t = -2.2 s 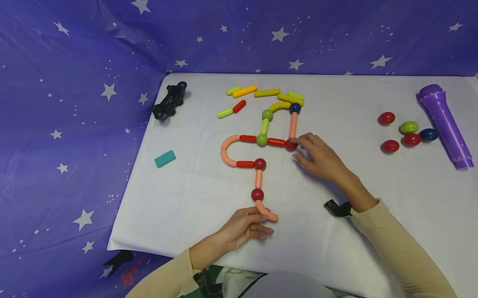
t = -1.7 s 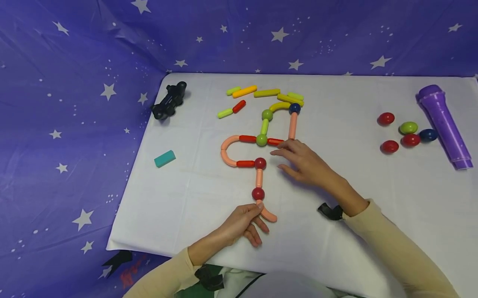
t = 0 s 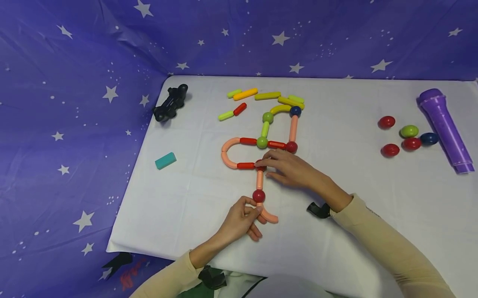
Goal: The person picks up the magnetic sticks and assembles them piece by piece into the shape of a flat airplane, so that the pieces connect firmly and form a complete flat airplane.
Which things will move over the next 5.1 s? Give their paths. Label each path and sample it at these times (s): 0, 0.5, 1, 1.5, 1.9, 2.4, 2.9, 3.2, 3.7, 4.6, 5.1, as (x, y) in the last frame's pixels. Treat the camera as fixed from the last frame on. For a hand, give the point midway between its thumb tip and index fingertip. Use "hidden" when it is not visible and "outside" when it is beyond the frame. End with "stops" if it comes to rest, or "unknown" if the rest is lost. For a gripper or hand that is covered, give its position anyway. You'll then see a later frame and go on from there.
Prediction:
red magnetic ball: (390, 151) (390, 151) (390, 151) (390, 151) (398, 150) (409, 149) (295, 206) (287, 214) (283, 220) (285, 218) (289, 213)
left hand: (260, 207) (260, 206) (229, 164) stops
right hand: (260, 172) (266, 161) (283, 146) (323, 139) (383, 152) (407, 147) (292, 210) (281, 220) (274, 223) (275, 221) (301, 124)

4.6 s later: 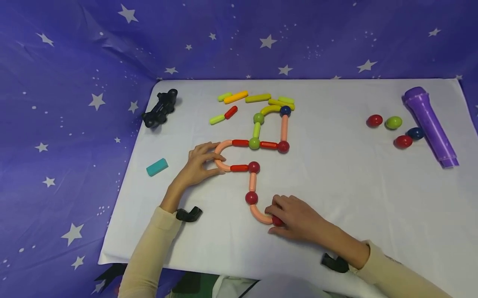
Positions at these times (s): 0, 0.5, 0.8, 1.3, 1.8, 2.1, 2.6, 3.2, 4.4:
long yellow magnetic stick: (282, 103) (282, 103) (281, 104) (289, 106) (307, 141) (291, 176) (282, 190) stops
right hand: (268, 223) (290, 126) (288, 104) (295, 108) (308, 140) (288, 182) (278, 198) stops

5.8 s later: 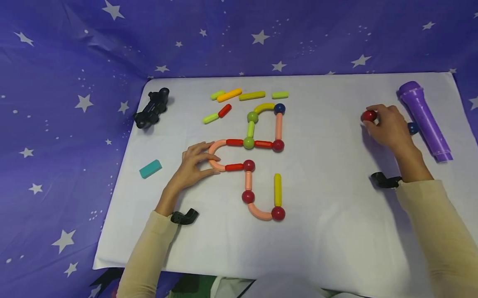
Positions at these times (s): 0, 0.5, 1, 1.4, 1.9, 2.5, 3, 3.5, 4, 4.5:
red magnetic ball: (369, 116) (310, 148) (277, 165) (275, 167) (276, 167) (265, 173) (259, 175) (278, 166) stops
left hand: (217, 167) (217, 167) (217, 167) (216, 166) (216, 166) (217, 167) (217, 167) (217, 167) (236, 171) (285, 200)
right hand: (368, 115) (309, 147) (274, 168) (270, 172) (272, 173) (272, 173) (257, 176) (275, 167) stops

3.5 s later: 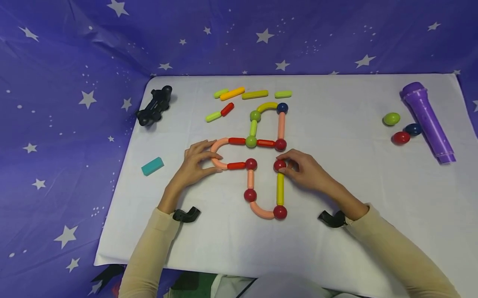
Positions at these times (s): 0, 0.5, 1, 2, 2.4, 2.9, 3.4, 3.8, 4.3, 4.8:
short lime magnetic stick: (214, 117) (214, 117) (214, 117) (214, 117) (215, 116) (233, 132) (268, 164) stops
left hand: (219, 165) (239, 170) (287, 199) (266, 172) (211, 114) (235, 133) (269, 166) (268, 168) (267, 168) (251, 102)

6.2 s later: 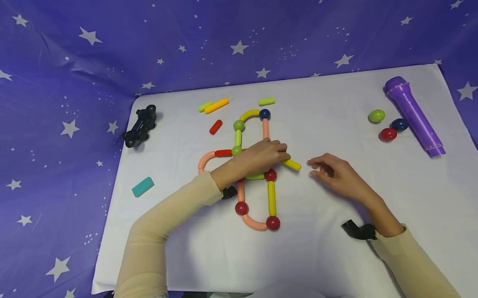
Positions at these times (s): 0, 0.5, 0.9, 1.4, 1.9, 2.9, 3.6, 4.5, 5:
long yellow magnetic stick: (288, 163) (287, 159) (287, 157) (285, 156) (285, 156) hidden (287, 153) stops
long orange magnetic stick: (217, 106) (217, 106) (217, 106) (218, 105) (218, 103) (291, 165) (287, 167) (286, 172) (286, 172)
left hand: (284, 161) (283, 157) (282, 154) (219, 102) (218, 102) (292, 167) (289, 167) (286, 174) (264, 172)
right hand: (311, 169) (311, 169) (311, 169) (312, 167) (307, 166) (300, 161) (301, 157) (305, 155) (386, 131)

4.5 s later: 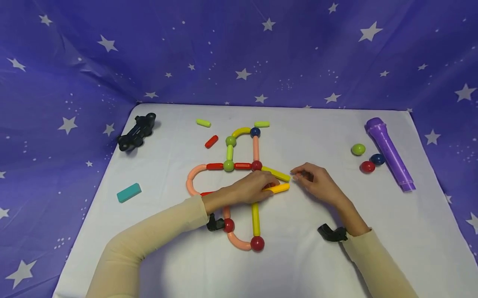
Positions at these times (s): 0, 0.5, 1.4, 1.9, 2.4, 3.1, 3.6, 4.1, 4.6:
red magnetic ball: (367, 166) (370, 164) (311, 181) (298, 184) stops
short lime magnetic stick: (203, 123) (203, 123) (203, 123) (203, 123) (203, 123) (203, 123) (204, 123) (251, 130) (303, 166)
left hand: (276, 190) (256, 187) (203, 166) (203, 165) (202, 165) (201, 157) (204, 123) (255, 132) (305, 166)
right hand: (295, 175) (366, 160) (307, 181) (293, 185) (291, 182) (291, 183) (298, 183) (317, 182) (325, 181)

